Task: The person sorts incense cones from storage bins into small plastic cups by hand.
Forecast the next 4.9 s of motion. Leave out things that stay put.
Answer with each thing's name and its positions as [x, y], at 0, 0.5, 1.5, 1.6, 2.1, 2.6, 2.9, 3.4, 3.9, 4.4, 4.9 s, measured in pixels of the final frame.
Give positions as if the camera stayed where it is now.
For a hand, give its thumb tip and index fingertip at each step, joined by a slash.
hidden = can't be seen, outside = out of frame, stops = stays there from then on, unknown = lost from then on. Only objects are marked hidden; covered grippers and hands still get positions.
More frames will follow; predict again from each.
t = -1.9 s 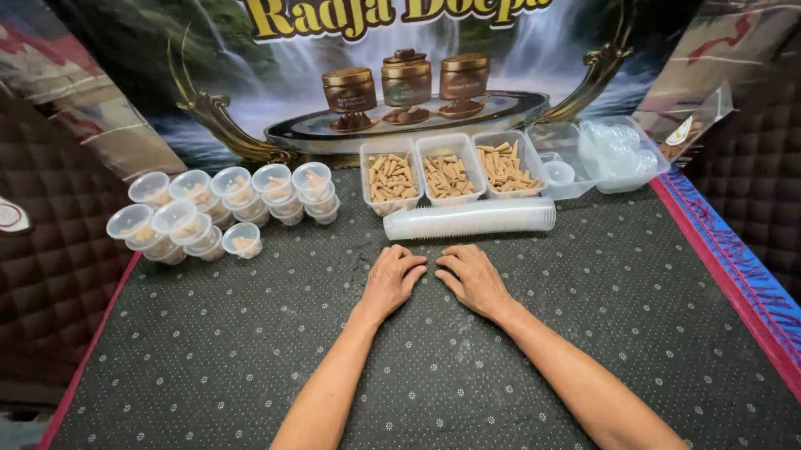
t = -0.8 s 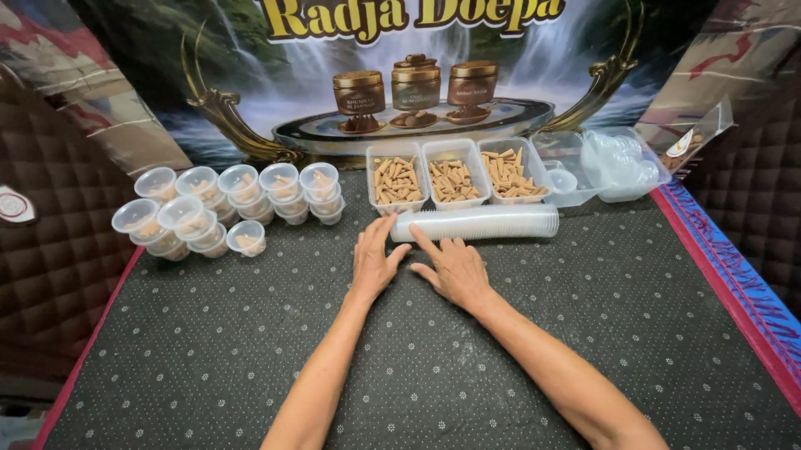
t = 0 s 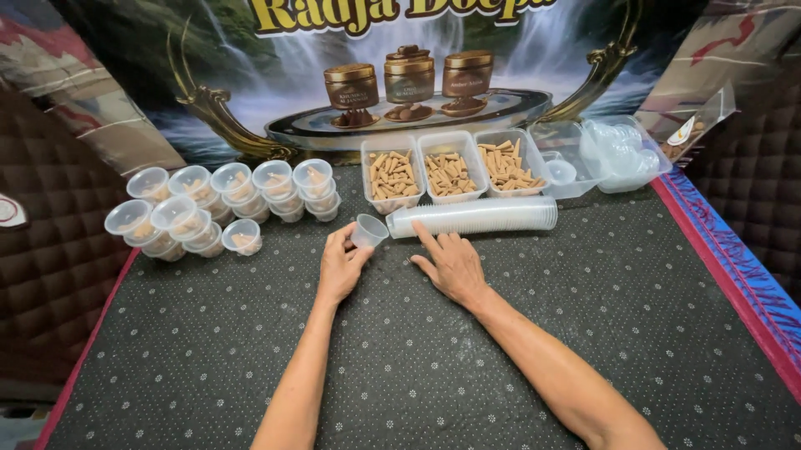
small clear plastic cup: [368, 233] [413, 242] [423, 250] stops
left hand: [370, 250]/[353, 226] [412, 262]/[400, 230] [420, 272]/[411, 237] [426, 278]/[410, 238] [428, 276]/[412, 241] [428, 277]/[407, 238] [428, 276]/[410, 239] stops
right hand: [415, 258]/[416, 224] [423, 261]/[427, 230] [430, 269]/[434, 237] [429, 269]/[434, 239] [428, 269]/[433, 242] [428, 269]/[432, 242] [448, 256]/[442, 234] [508, 172]/[511, 164] [502, 169]/[497, 170] [506, 172]/[505, 166] [437, 240]/[436, 232]

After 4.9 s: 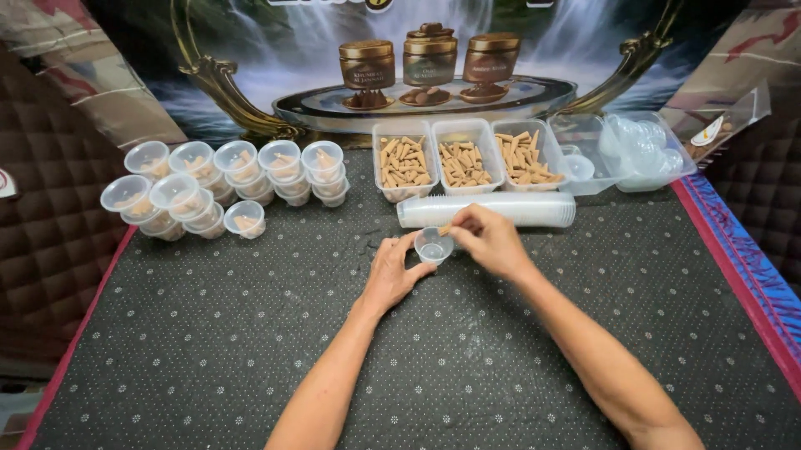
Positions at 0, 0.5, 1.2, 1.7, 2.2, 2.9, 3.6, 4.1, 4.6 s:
tan incense cone: [444, 230] [436, 248] stops
tan incense cone: hidden hidden hidden hidden hidden [458, 187] [426, 254] stops
right hand: [451, 234]/[449, 226] [456, 246]/[449, 228] [447, 248]/[443, 232] [473, 211]/[470, 200] [468, 172]/[475, 168] [461, 187]/[458, 181] [456, 248]/[451, 227] [445, 260]/[444, 238] [445, 260]/[443, 238]

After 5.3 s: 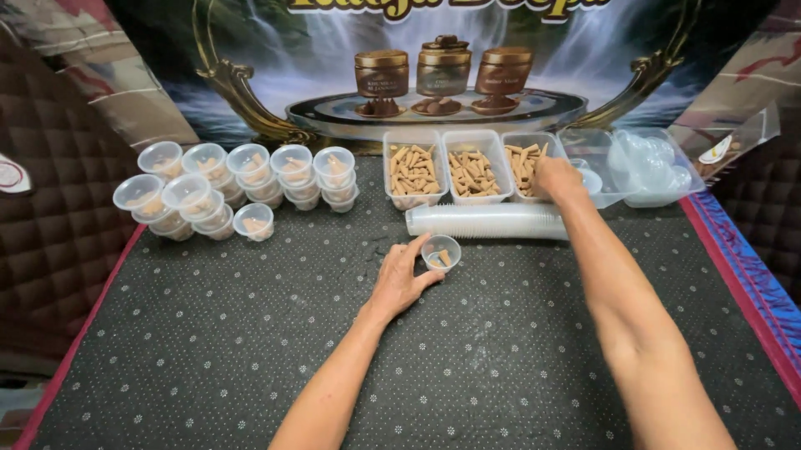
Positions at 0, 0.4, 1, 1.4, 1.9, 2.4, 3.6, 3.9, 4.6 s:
tan incense cone: hidden hidden [460, 238] [434, 258] stops
tan incense cone: hidden hidden hidden hidden hidden hidden [399, 174] [416, 173] [441, 252]
right hand: [542, 179]/[541, 179] [537, 180]/[539, 175] [470, 246]/[462, 238] [472, 253]/[466, 239] [449, 271]/[451, 244] [450, 271]/[452, 245] [397, 190]/[395, 183] [411, 179]/[407, 174] [461, 255]/[456, 246]

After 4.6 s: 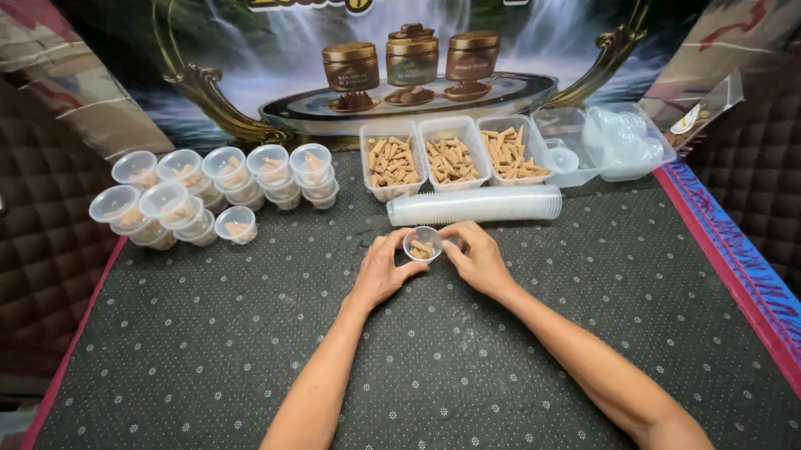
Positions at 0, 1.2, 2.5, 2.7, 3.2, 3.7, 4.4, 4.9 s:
right hand: [444, 243]/[439, 234] [437, 261]/[439, 235] [436, 262]/[440, 238] [435, 262]/[440, 239] [471, 227]/[473, 217] [557, 166]/[561, 147] [555, 174]/[548, 160] [556, 149]/[557, 144]

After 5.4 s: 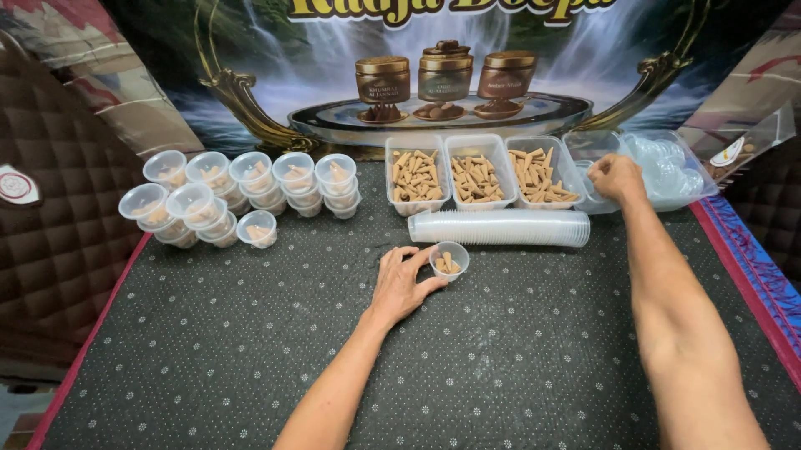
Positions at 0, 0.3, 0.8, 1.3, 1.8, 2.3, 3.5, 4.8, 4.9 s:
round clear plastic lid: [592, 179] [592, 183] [590, 174] [527, 217] [473, 271] [460, 255] [444, 250] [456, 259] [456, 258]
round clear plastic lid: hidden hidden [590, 174] [523, 215] [468, 268] [460, 251] [605, 166] [598, 187] [598, 187]
left hand: [447, 285]/[435, 250] [447, 284]/[434, 250] [447, 285]/[434, 251] [449, 279]/[429, 240] [455, 276]/[464, 269] [440, 254]/[435, 241] [429, 252]/[420, 237] [438, 255]/[433, 238] [439, 256]/[429, 235]
right hand: [592, 172]/[591, 169] [584, 191]/[586, 173] [585, 179]/[591, 173] [527, 212]/[528, 207] [466, 246]/[454, 239] [471, 250]/[466, 246] [625, 176]/[627, 167] [460, 249]/[457, 244] [463, 243]/[459, 242]

